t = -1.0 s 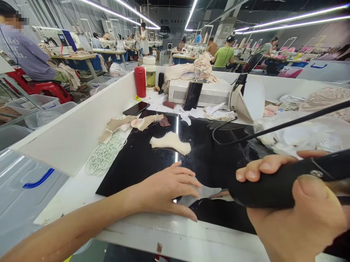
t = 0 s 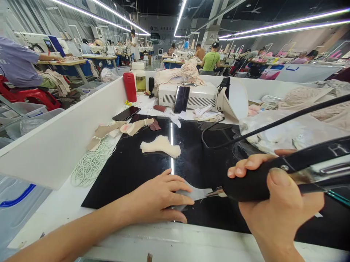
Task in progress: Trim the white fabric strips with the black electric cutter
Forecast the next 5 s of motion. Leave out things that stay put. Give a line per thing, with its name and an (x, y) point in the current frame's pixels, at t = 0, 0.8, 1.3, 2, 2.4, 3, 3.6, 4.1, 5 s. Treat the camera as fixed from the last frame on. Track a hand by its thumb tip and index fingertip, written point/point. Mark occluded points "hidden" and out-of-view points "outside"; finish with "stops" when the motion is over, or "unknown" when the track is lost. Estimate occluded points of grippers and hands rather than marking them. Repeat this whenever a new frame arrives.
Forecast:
black electric cutter: (295, 172) (304, 173) (311, 165) (313, 138) outside stops
sheer white fabric piece: (190, 194) (190, 194) (186, 195) (181, 194) (180, 188) (165, 148) (160, 144) (165, 146) (161, 145)
sheer white fabric piece: hidden hidden hidden hidden (280, 196) (280, 196) (280, 196) (280, 196) (317, 207)
left hand: (188, 224)/(193, 208) (188, 227)/(195, 209) (182, 194)/(187, 185) (175, 184)/(175, 188) (174, 175)/(171, 179) (163, 151)/(163, 143) (156, 144)/(155, 147) (164, 153)/(162, 155) (241, 219)/(236, 211)
right hand: (255, 163)/(278, 155) (264, 162)/(283, 155) (259, 157)/(283, 152) (228, 177)/(229, 171) (185, 176)/(183, 180) (174, 149)/(171, 153) (166, 144)/(168, 145) unknown

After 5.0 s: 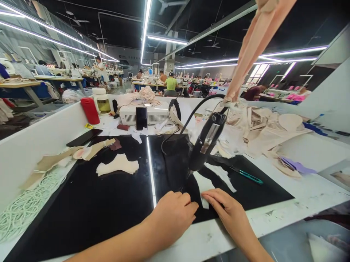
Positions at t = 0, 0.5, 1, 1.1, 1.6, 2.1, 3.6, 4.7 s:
sheer white fabric piece: (205, 186) (205, 186) (225, 154) (228, 158) (190, 219) (152, 214) (138, 220) (149, 200)
left hand: (195, 216)/(192, 210) (203, 218)/(197, 205) (203, 215)/(201, 205) (202, 215)/(202, 204) (185, 190)/(187, 196) (154, 200)/(149, 200) (149, 203)/(142, 207) (140, 204)/(143, 208)
right hand: (205, 194)/(200, 200) (209, 181)/(207, 188) (232, 148)/(226, 153) (241, 155)/(232, 159) (216, 215)/(199, 223) (172, 208)/(170, 206) unknown

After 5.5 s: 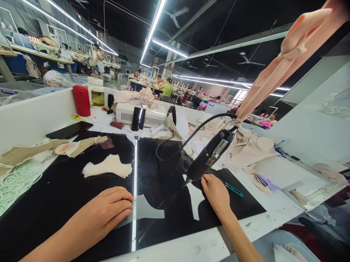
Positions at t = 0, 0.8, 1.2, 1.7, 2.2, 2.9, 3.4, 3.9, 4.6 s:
sheer white fabric piece: hidden hidden (204, 178) (215, 184) (210, 185) (204, 181) (200, 179) (212, 187) (207, 188)
right hand: (196, 179)/(199, 174) (199, 178)/(201, 174) (201, 176)/(203, 173) (219, 174)/(219, 172) (209, 177)/(211, 173) (196, 177)/(198, 172) (197, 176)/(199, 171) (207, 179)/(208, 175) (209, 197)/(210, 195)

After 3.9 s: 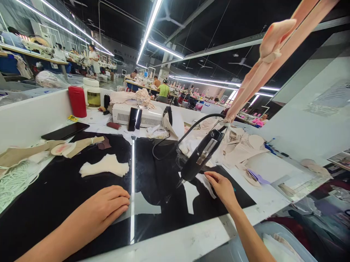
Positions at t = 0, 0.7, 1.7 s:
right hand: (202, 177)/(203, 173) (203, 193)/(204, 191) (204, 192)/(204, 194)

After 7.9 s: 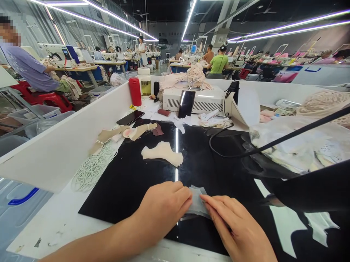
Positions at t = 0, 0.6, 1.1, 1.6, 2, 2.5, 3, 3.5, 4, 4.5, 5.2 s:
black electric cutter: (320, 189) (320, 189) (320, 189) (320, 189) (320, 189) (320, 189) outside (303, 157) (288, 156) (285, 154) (270, 151)
sheer white fabric piece: (198, 199) (195, 200) (195, 200) (201, 197) (203, 197) (210, 209) (208, 212) (209, 212) (209, 210) (213, 212) (213, 212)
sheer white fabric piece: (197, 202) (194, 203) (194, 203) (196, 199) (197, 198) (206, 210) (208, 211) stops
left hand: (190, 196)/(186, 206) (186, 196)/(185, 206) (189, 197)/(185, 205) (202, 211)/(200, 205) (203, 213)/(200, 205) (204, 221)/(199, 207) (205, 223)/(199, 209) (208, 222)/(200, 209) (206, 223)/(199, 210) (208, 221)/(202, 208) (208, 221)/(202, 208)

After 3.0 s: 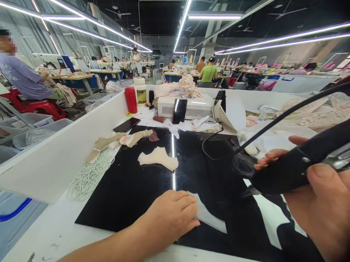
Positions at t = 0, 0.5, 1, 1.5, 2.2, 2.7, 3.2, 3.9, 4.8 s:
black electric cutter: (309, 160) (261, 155) (254, 154) (256, 153) (246, 151) (291, 171) hidden outside outside
sheer white fabric piece: (202, 211) (202, 211) (203, 210) (205, 210) (206, 210) (206, 211) (216, 220) (225, 229) (204, 208)
sheer white fabric piece: (203, 213) (205, 213) (205, 213) (204, 213) (204, 213) (203, 212) (205, 214) (209, 221) (192, 202)
left hand: (201, 225)/(195, 211) (203, 223)/(196, 212) (202, 224)/(196, 213) (203, 222)/(198, 210) (204, 222)/(198, 210) (199, 221)/(198, 212) (196, 219)/(196, 212) (202, 219)/(204, 213) (215, 241)/(214, 225)
right hand: (301, 159)/(285, 136) (232, 161)/(243, 150) (225, 158)/(238, 151) (221, 157)/(231, 149) (214, 153)/(224, 149) (245, 170)/(250, 159) (298, 202)/(296, 182) (286, 197)/(277, 180) (281, 199)/(278, 188)

